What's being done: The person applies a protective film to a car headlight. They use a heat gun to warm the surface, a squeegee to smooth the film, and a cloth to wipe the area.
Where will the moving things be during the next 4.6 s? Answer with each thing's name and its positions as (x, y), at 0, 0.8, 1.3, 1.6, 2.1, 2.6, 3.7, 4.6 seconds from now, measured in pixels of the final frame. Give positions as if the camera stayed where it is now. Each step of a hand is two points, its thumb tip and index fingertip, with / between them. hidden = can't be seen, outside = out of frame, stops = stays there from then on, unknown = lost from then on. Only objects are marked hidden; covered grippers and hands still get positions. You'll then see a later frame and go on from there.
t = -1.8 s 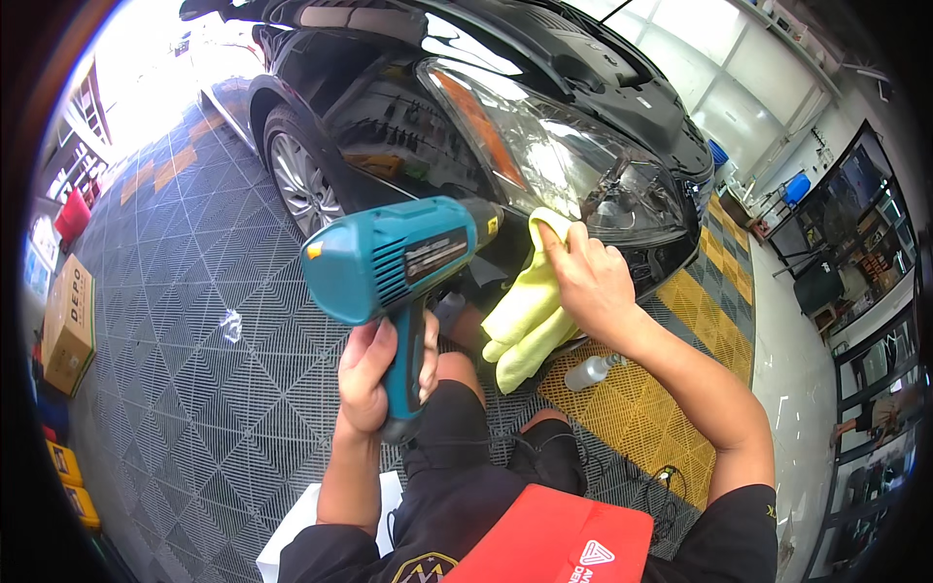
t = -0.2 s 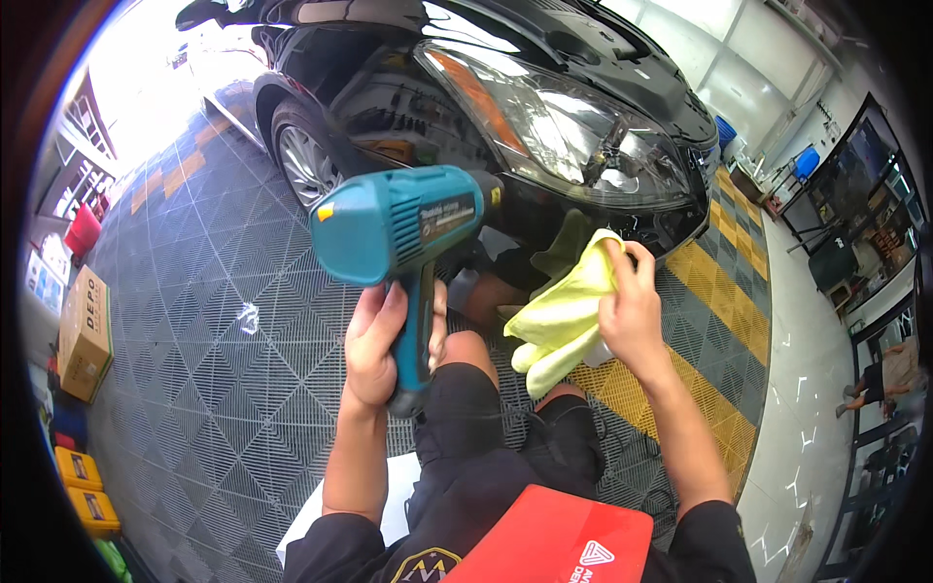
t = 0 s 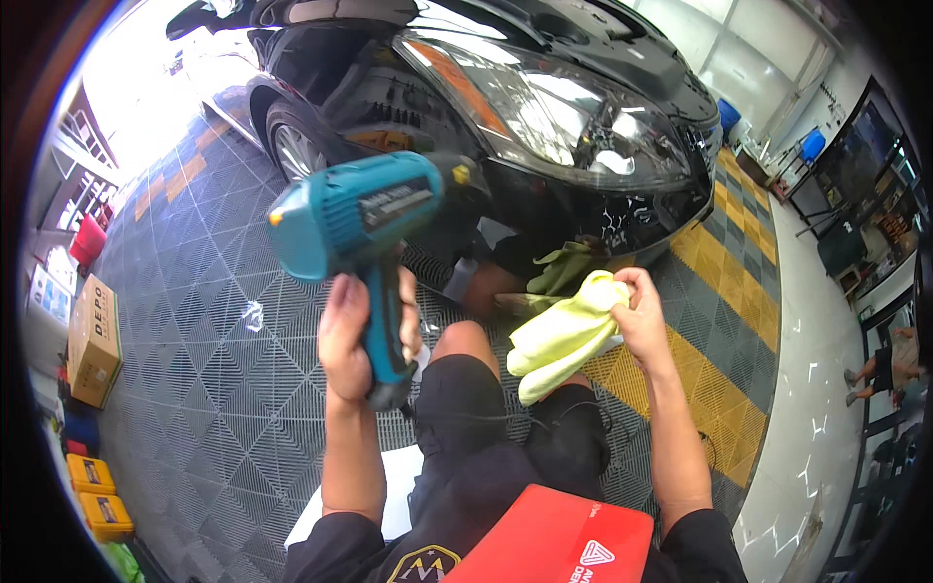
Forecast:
teal heat gun: (367, 226) (452, 312) (307, 427) (317, 411) (302, 376) (310, 378) (334, 379) (459, 367)
yellow microfiber cloth: (566, 335) (590, 369) (651, 261) (590, 195) (576, 192) (609, 285) (654, 284) (572, 393)
left hand: (352, 282)/(398, 250) (480, 404)/(466, 340) (317, 437)/(328, 437) (332, 435)/(341, 428) (321, 408)/(324, 394) (327, 409)/(330, 393) (341, 433)/(355, 389) (464, 453)/(479, 395)
right hand: (610, 311)/(610, 275) (619, 355)/(628, 363) (599, 248)/(595, 224) (482, 180)/(498, 165) (472, 185)/(487, 173) (590, 221)/(594, 212) (691, 251)/(677, 245) (590, 404)/(576, 398)

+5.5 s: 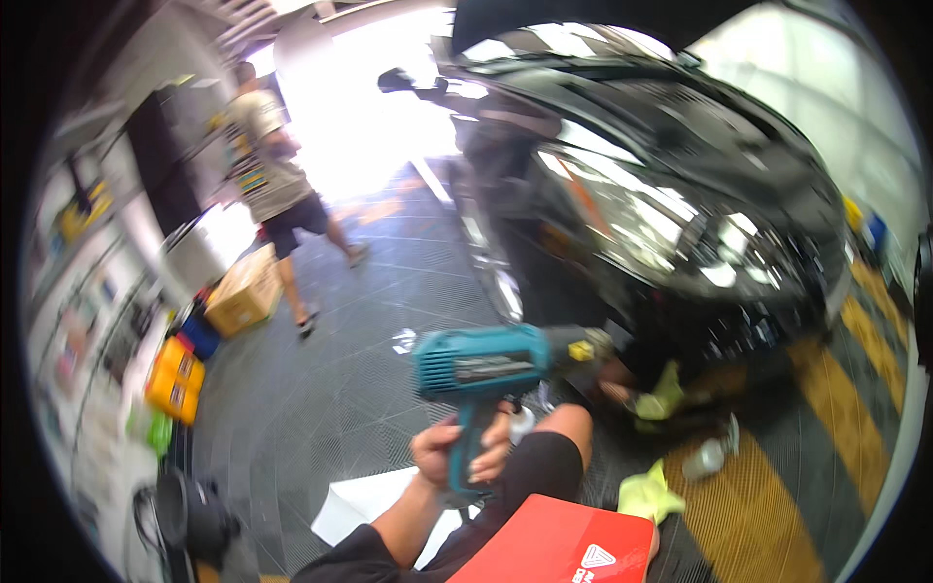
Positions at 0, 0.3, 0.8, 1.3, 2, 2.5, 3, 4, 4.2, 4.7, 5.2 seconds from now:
teal heat gun: (484, 369) (510, 356) (611, 350) (702, 336) (775, 315) (794, 294) (750, 305) (455, 299) (455, 278) (475, 286) (460, 287)
yellow microfiber cloth: (649, 497) (642, 505) (645, 507) (649, 505) (653, 507) (657, 506) (652, 507) (727, 384) (731, 365) (771, 362) (759, 366)
left hand: (445, 427)/(507, 408) (455, 428)/(530, 384) (577, 417)/(611, 381) (703, 391)/(691, 355) (773, 355)/(765, 335) (790, 327)/(785, 316) (743, 342)/(742, 327) (441, 379)/(467, 319) (446, 360)/(467, 300) (461, 376)/(485, 314) (453, 379)/(475, 314)
right hand: (652, 518)/(644, 507) (642, 520)/(635, 512) (639, 523)/(633, 515) (635, 524)/(629, 514) (637, 528)/(634, 521) (640, 527)/(636, 521) (638, 526)/(630, 519) (692, 292)/(708, 303) (704, 282)/(716, 306) (758, 281)/(760, 302) (800, 310)/(793, 315)

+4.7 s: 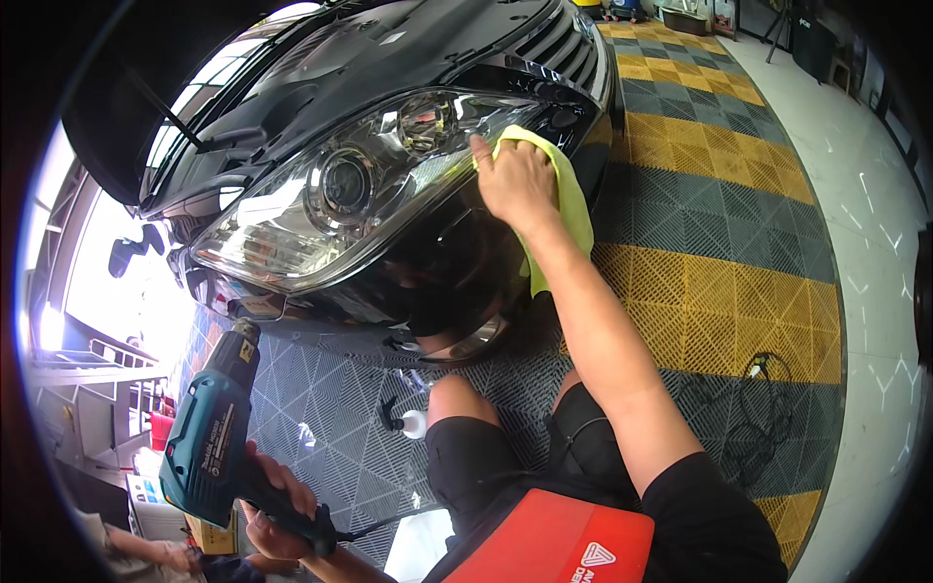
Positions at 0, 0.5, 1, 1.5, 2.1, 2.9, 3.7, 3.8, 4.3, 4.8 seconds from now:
teal heat gun: (213, 442) (207, 453) (206, 427) (210, 437) (200, 450) (265, 428) (301, 219) (346, 181) (544, 127) (581, 103)
yellow microfiber cloth: (566, 197) (565, 201) (581, 185) (595, 213) (595, 165) (696, 372) (708, 178) (715, 168) (711, 174) (707, 178)
left hand: (257, 515)/(247, 440) (256, 521)/(243, 446) (254, 498)/(239, 419) (254, 504)/(242, 428) (249, 521)/(234, 444) (277, 494)/(304, 429) (264, 297)/(351, 232) (305, 257)/(394, 199) (572, 168)/(556, 158) (627, 134)/(585, 136)
right hand: (475, 140)/(507, 150) (567, 117)/(564, 126) (509, 128)/(517, 127) (575, 122)/(575, 125) (560, 121)/(558, 122) (767, 352)/(766, 335) (773, 173)/(772, 151) (758, 153)/(754, 129) (722, 156)/(710, 142) (718, 170)/(706, 158)

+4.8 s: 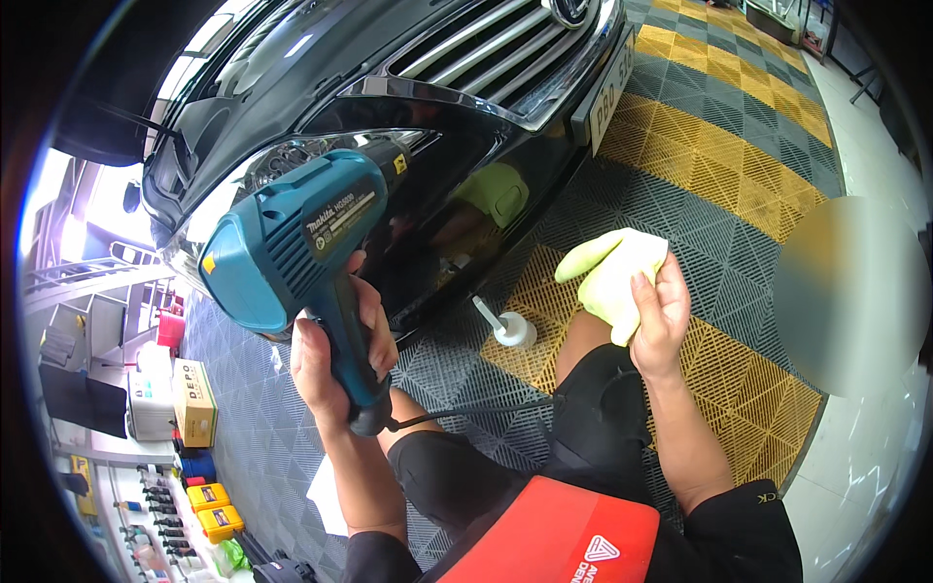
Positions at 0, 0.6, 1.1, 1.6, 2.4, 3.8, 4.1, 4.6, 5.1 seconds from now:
teal heat gun: (303, 245) (225, 378) (245, 277) (235, 303) (227, 457) (239, 464) stops
yellow microfiber cloth: (615, 277) (534, 237) (500, 246) (507, 254) (476, 230) (413, 210) (338, 282) (365, 277) (429, 238)
left hand: (287, 331)/(351, 252) (240, 445)/(277, 371) (278, 330)/(336, 264) (263, 346)/(331, 280) (258, 501)/(252, 455) (275, 510)/(271, 456) stops
right hand: (639, 272)/(635, 244) (503, 228)/(502, 209) (508, 238)/(509, 217) (515, 235)/(519, 211) (387, 182)/(411, 154) (368, 197)/(360, 174) (267, 270)/(251, 267) (314, 236)/(311, 206) (386, 172)/(397, 137)

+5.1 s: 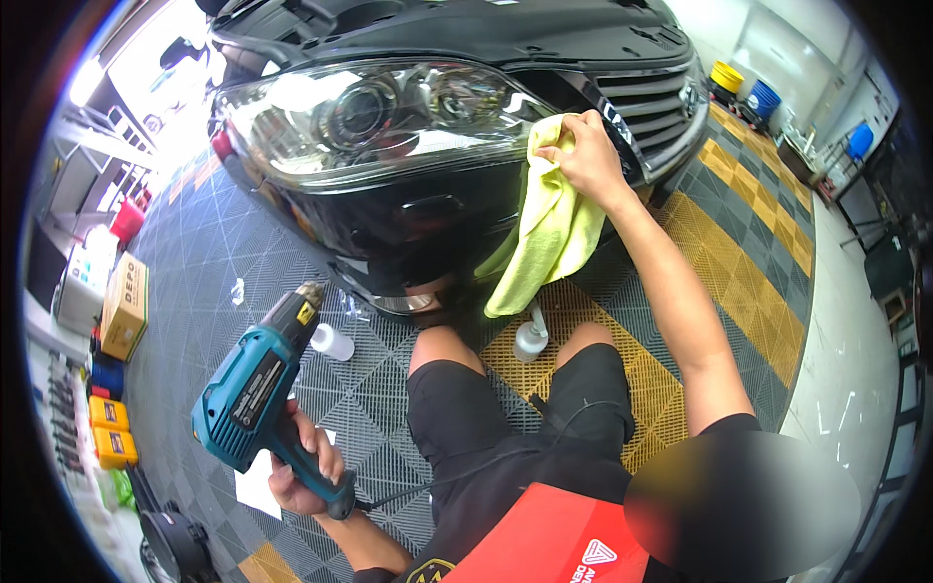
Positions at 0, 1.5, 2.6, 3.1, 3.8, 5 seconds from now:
teal heat gun: (252, 396) (392, 461) stops
yellow microfiber cloth: (550, 226) (624, 373) (593, 380) stops
left hand: (284, 473)/(291, 398) (393, 459)/(387, 476) (401, 283)/(406, 276) (359, 198)/(356, 180) (346, 191)/(347, 172) (379, 205)/(379, 181)
right hand: (539, 152)/(557, 129) (658, 371)/(660, 367) (629, 313)/(616, 300) (625, 433)/(628, 427) (620, 409)/(618, 415) (622, 464)/(615, 467)

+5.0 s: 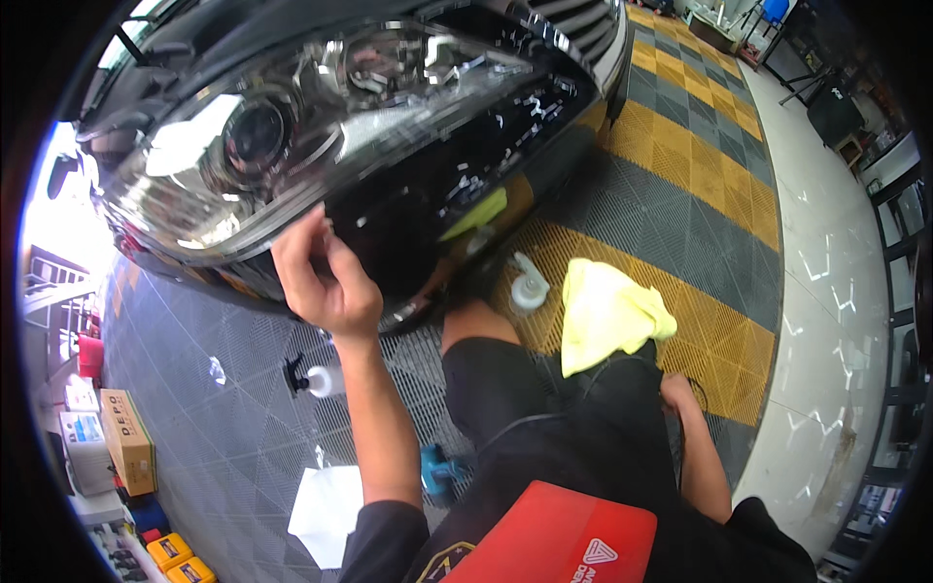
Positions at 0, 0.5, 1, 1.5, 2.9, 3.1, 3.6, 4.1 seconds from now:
slim metal utility knife: hidden hidden hidden hidden (606, 256) (530, 152) (481, 116) (457, 123)
left hand: (325, 234)/(314, 207) (332, 228)/(327, 207) (330, 235)/(322, 213) (323, 238)/(315, 217) (347, 236)/(349, 203) (350, 230)/(352, 194) (349, 218)/(342, 175) (351, 228)/(352, 185)
right hand: (660, 380)/(654, 385) (676, 375)/(671, 379) (672, 388)/(674, 390) (665, 362)/(664, 373) (626, 289)/(611, 274) (565, 163)/(536, 153) (493, 118)/(475, 107) (472, 120)/(452, 113)

